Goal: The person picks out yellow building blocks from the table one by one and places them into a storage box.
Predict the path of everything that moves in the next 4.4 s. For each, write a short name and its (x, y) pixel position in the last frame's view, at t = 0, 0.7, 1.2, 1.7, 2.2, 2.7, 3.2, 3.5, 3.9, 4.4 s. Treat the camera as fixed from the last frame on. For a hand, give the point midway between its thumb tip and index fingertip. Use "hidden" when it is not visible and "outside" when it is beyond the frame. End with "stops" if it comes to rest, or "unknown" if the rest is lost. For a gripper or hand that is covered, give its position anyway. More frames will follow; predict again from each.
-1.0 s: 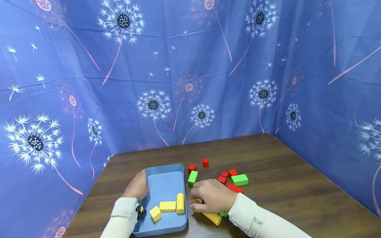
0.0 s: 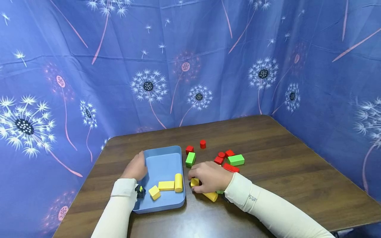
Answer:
yellow cube block: (195, 183) (194, 182) (192, 180) (190, 176) (182, 177) (177, 183) (174, 190) (173, 193) (172, 194) (173, 196)
right hand: (194, 186) (194, 186) (192, 184) (189, 180) (181, 182) (176, 189) (174, 196) (171, 198) (171, 200) (171, 202)

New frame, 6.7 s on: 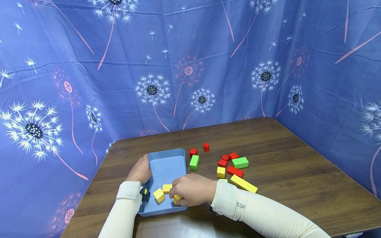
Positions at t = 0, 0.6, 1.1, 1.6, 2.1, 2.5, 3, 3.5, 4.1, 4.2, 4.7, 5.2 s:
yellow cylinder block: (212, 199) (212, 199) (212, 199) (212, 199) (212, 199) (212, 199) (213, 197) (213, 196) (213, 196) (213, 196) (215, 200) (207, 192)
right hand: (176, 204) (178, 203) (183, 202) (188, 202) (192, 202) (200, 196) (207, 194) (210, 198) (210, 197) (210, 196) (208, 195) (206, 201)

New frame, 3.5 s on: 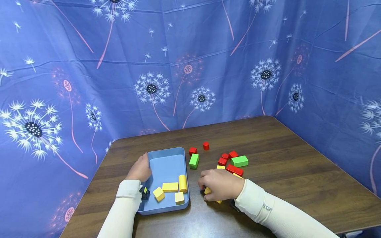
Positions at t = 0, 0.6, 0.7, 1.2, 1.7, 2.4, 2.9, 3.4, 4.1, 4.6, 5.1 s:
yellow cylinder block: (213, 195) (213, 194) (213, 194) (214, 198) (206, 190) (202, 188) (199, 185) (195, 186) (194, 186) (194, 182) (193, 181)
right hand: (209, 196) (210, 195) (210, 195) (208, 194) (205, 199) (202, 193) (198, 188) (196, 187) (195, 188) (196, 184) (195, 183)

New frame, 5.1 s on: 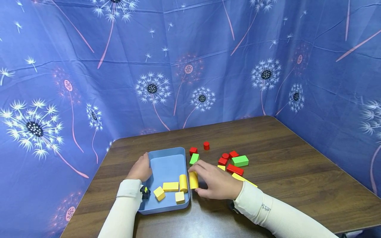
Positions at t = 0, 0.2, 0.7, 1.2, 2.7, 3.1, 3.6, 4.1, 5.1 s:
yellow cylinder block: (193, 180) (193, 180) (192, 181) (192, 181) (191, 181) (188, 183) (184, 189) (184, 191) (181, 196)
right hand: (195, 183) (195, 182) (194, 183) (194, 185) (193, 184) (190, 185) (186, 192) (183, 194) (180, 202)

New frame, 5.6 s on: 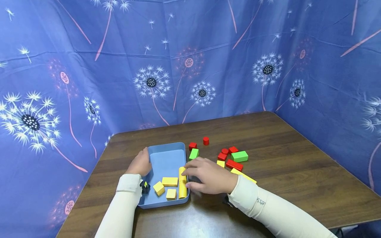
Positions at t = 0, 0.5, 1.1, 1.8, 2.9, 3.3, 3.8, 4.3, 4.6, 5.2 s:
yellow cube block: (221, 164) hidden hidden hidden hidden (212, 170) (209, 170) (204, 168) (203, 169) (198, 167)
right hand: (187, 183) (203, 170) (212, 167) (216, 170) (219, 173) (218, 174) (216, 172) (208, 170) (206, 172) (200, 169)

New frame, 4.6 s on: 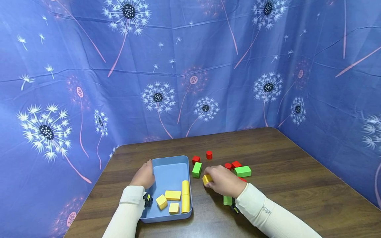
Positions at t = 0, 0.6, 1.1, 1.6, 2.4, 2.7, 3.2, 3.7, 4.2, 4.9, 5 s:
yellow cube block: (207, 180) (202, 178) (194, 175) (188, 176) (175, 181) stops
right hand: (209, 183) (204, 180) (198, 181) (193, 183) (180, 189) (182, 189) stops

